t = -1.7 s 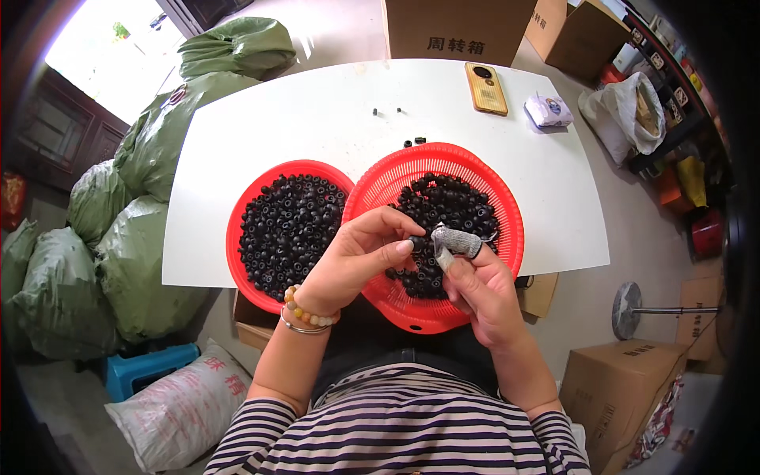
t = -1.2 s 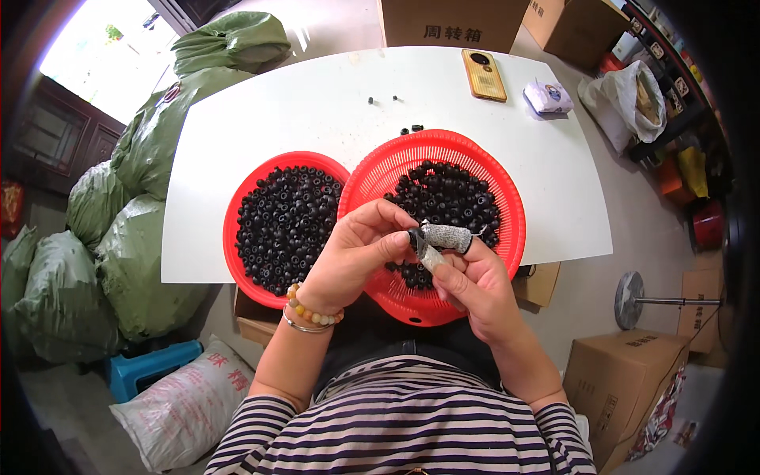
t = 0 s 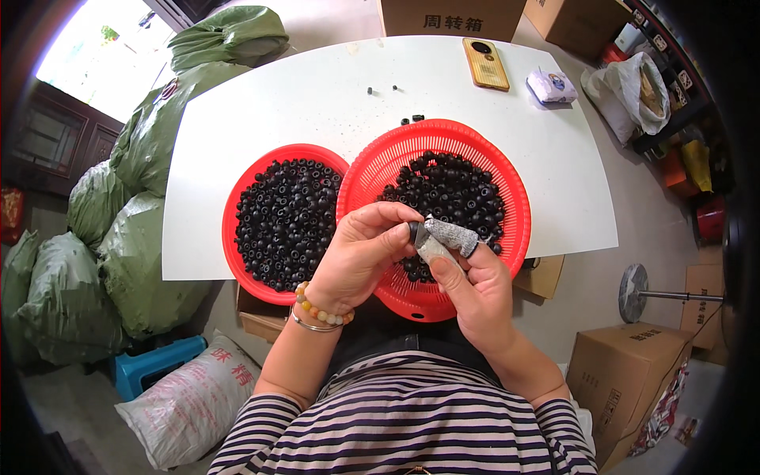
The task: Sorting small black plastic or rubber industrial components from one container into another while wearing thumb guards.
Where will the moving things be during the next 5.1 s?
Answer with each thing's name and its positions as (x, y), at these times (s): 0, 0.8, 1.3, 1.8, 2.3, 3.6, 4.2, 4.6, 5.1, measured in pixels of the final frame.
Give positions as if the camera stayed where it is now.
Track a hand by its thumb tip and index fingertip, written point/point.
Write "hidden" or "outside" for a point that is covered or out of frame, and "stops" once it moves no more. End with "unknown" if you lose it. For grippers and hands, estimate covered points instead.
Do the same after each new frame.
small blade with taped handle: (431, 248) (428, 255) (431, 254) (438, 249) (451, 223) (436, 250) (452, 229) (472, 215) (467, 218)
small black rubber cap: (416, 228) (413, 224) (417, 230) (418, 234) (429, 233) (421, 232) (434, 245) hidden hidden
left hand: (404, 228)/(416, 213) (395, 210)/(417, 220) (401, 213)/(421, 228) (404, 215)/(417, 232) (414, 212)/(433, 230) (409, 211)/(437, 216) (423, 213)/(434, 244) (301, 200)/(316, 217) (380, 237)/(379, 232)
right hand: (437, 265)/(430, 230) (442, 269)/(432, 224) (441, 271)/(431, 223) (450, 262)/(434, 228) (456, 236)/(447, 208) (452, 262)/(439, 226) (455, 241)/(446, 211) (473, 226)/(465, 202) (470, 233)/(461, 206)

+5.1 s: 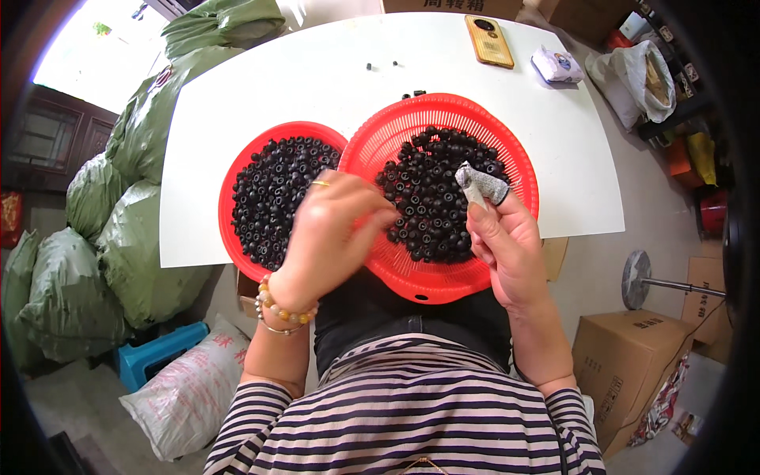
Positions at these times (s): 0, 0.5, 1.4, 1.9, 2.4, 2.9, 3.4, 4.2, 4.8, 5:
small blade with taped handle: (473, 195) (469, 195) (468, 205) (459, 213) (441, 226) (442, 228) (456, 219) (436, 235) (455, 213) (457, 210)
small black rubber cap: hidden hidden hidden (432, 208) (426, 202) (425, 204) (421, 203) (418, 213) (404, 202) (322, 194)
left hand: (380, 216)/(379, 210) (391, 238)/(387, 228) (453, 229)/(455, 222) (421, 207)/(431, 200) (416, 204)/(426, 193) (415, 205)/(423, 195) (408, 195)/(426, 194) (401, 189)/(412, 201) (386, 185)/(398, 191) (302, 180)/(315, 187)
right hand: (476, 210)/(466, 183) (471, 208)/(464, 179) (472, 219)/(457, 190) (476, 218)/(457, 195) (457, 241)/(444, 207) (459, 239)/(441, 209) (472, 231)/(453, 207) (457, 248)/(439, 211) (471, 221)/(452, 200) (473, 217)/(453, 198)

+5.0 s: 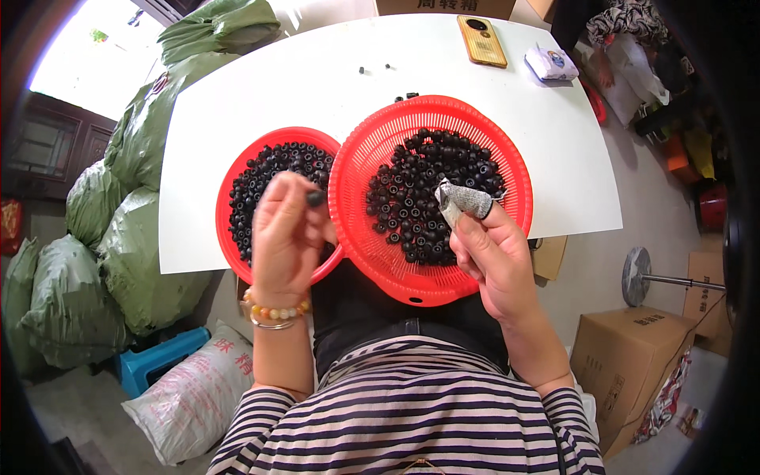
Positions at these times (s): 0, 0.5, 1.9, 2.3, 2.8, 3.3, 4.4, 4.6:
small blade with taped handle: (450, 211) (450, 210) (454, 203) (454, 203) (429, 235) (429, 233) (427, 227) (432, 223)
small black rubber cap: hidden hidden hidden (442, 235) (410, 199) (411, 207) stops
left hand: (294, 186)/(308, 192) (380, 226)/(386, 217) (430, 221)/(436, 217) (432, 228)/(435, 220) (396, 201)/(405, 185) (396, 205)/(412, 193) (397, 211)/(409, 197) (398, 203)/(415, 193)
right hand: (466, 219)/(446, 200) (465, 217)/(449, 206) (459, 221)/(460, 173) (460, 222)/(459, 180) (448, 245)/(433, 206) (445, 250)/(433, 210) (440, 245)/(427, 213) (450, 236)/(433, 208)

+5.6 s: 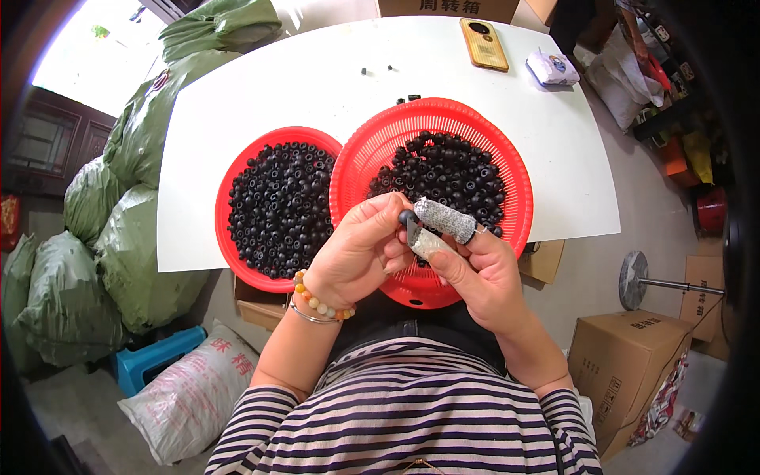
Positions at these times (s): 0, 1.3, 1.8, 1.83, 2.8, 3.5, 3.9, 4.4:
small blade with taped handle: (425, 242) (429, 238) (449, 210) (449, 210) (432, 213) stops
left hand: (391, 198)/(405, 213) (393, 189)/(424, 205) (396, 187)/(413, 217) (396, 187)/(413, 219) (363, 215)/(360, 213) (426, 258)/(419, 253) (420, 257)/(411, 253) (412, 291)/(408, 279)
right hand: (441, 257)/(423, 216) (442, 251)/(430, 209) (464, 221)/(446, 198) (465, 220)/(448, 198) (443, 222)/(426, 207) (445, 220)/(436, 229) (445, 222)/(426, 209) (446, 221)/(428, 209)

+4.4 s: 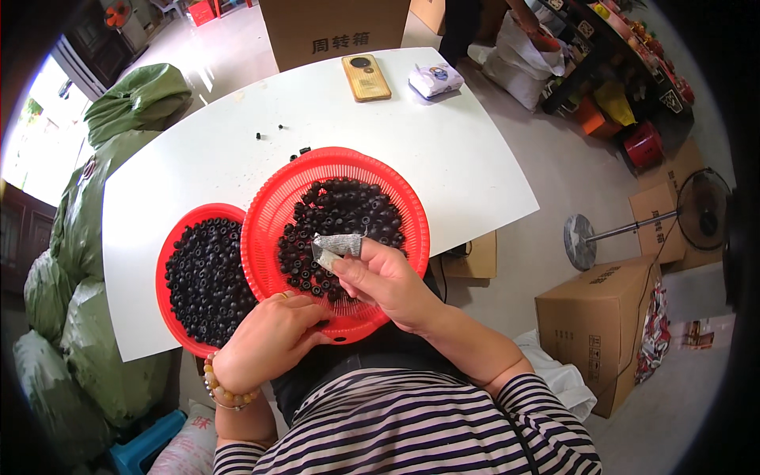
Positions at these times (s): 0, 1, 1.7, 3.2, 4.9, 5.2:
small blade with taped handle: (327, 258) (330, 260) (320, 287) (318, 289) (335, 255) (329, 257)
small black rubber cap: hidden (281, 265) (302, 272) (299, 275) (267, 275) hidden
left hand: (330, 331)/(326, 320) (276, 269)/(282, 249) (293, 275)/(297, 262) (280, 266)/(289, 269) (246, 265)/(256, 271) (182, 270)/(189, 275)
right hand: (336, 263)/(321, 256) (344, 263)/(328, 253) (335, 297)/(318, 266) (336, 298)/(314, 269) (348, 258)/(332, 247) (344, 258)/(329, 252)

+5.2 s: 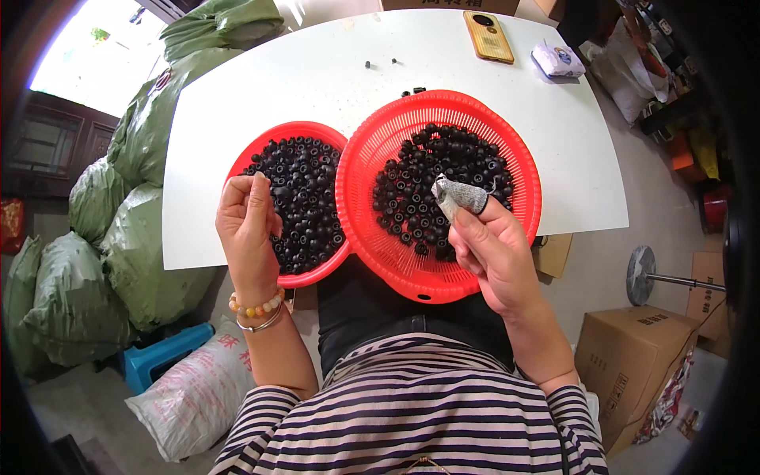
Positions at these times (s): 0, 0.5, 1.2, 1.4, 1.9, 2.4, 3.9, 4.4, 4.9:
small blade with taped handle: (446, 205) (449, 202) (459, 203) (458, 204) (453, 206) (436, 232) (424, 232) (431, 226) (427, 234)
small black rubber cap: hidden hidden hidden hidden (386, 209) (407, 204) stops
left hand: (267, 180)/(272, 187) (406, 231)/(395, 225) (420, 251)/(397, 246) (410, 271)/(396, 261) (376, 205)/(385, 198) (390, 195)/(405, 190) (395, 205)/(406, 198) (397, 202)/(410, 198) (385, 190)/(401, 198)
right hand: (463, 212)/(446, 200) (467, 210)/(448, 196) (473, 206)/(457, 199) (472, 208)/(459, 200) (466, 210)/(450, 197) (451, 248)/(433, 213) (438, 248)/(425, 217) (445, 242)/(427, 213) (444, 253)/(427, 208)

